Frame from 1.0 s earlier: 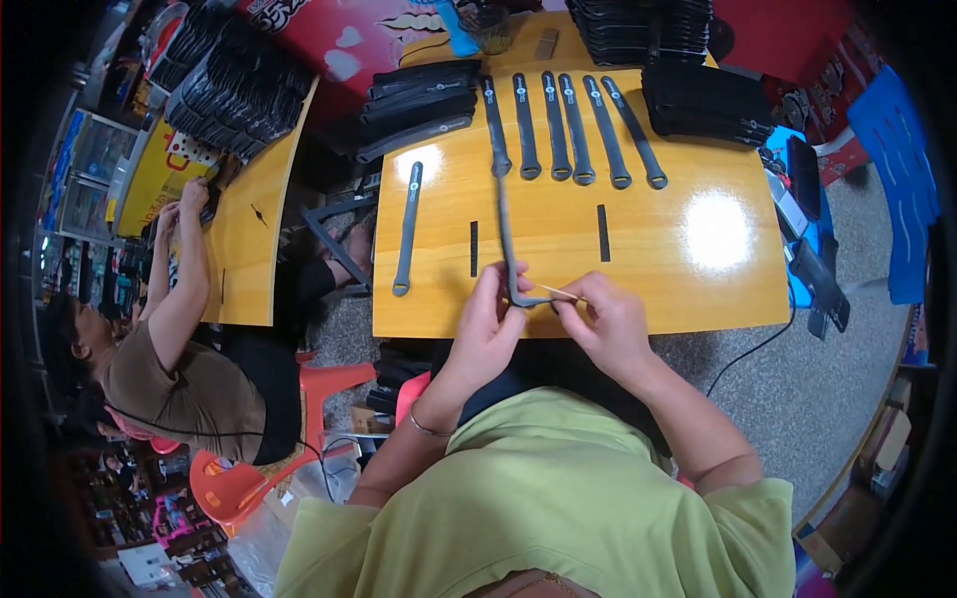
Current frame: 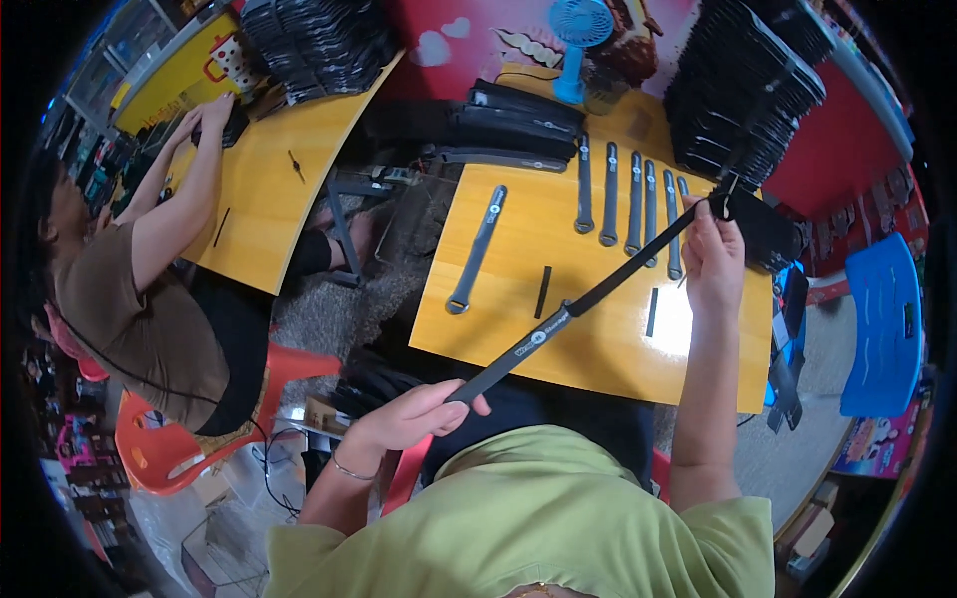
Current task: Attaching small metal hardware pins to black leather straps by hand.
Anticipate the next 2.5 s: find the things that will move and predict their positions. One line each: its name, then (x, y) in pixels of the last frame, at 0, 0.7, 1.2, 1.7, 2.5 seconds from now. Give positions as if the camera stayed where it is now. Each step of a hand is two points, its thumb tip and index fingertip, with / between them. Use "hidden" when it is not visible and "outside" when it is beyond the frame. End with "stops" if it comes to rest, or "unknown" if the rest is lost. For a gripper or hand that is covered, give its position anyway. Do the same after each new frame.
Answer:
black leather strap with white logo: (511, 356) (527, 255) (505, 234) stops
black leather strap with white logo: (640, 259) (495, 198) (489, 181) (415, 185) (514, 260)
thin pointed pick tool: hidden (507, 294) (484, 270) (515, 268) (592, 334)
left hand: (470, 403)/(491, 406) (483, 246)/(465, 229) (476, 227)/(461, 209) (442, 202)/(452, 226) (571, 306)/(571, 302)
right hand: (715, 194)/(700, 189) (523, 299)/(520, 278) (494, 291)/(498, 256) (506, 295)/(515, 267) (617, 325)/(599, 322)

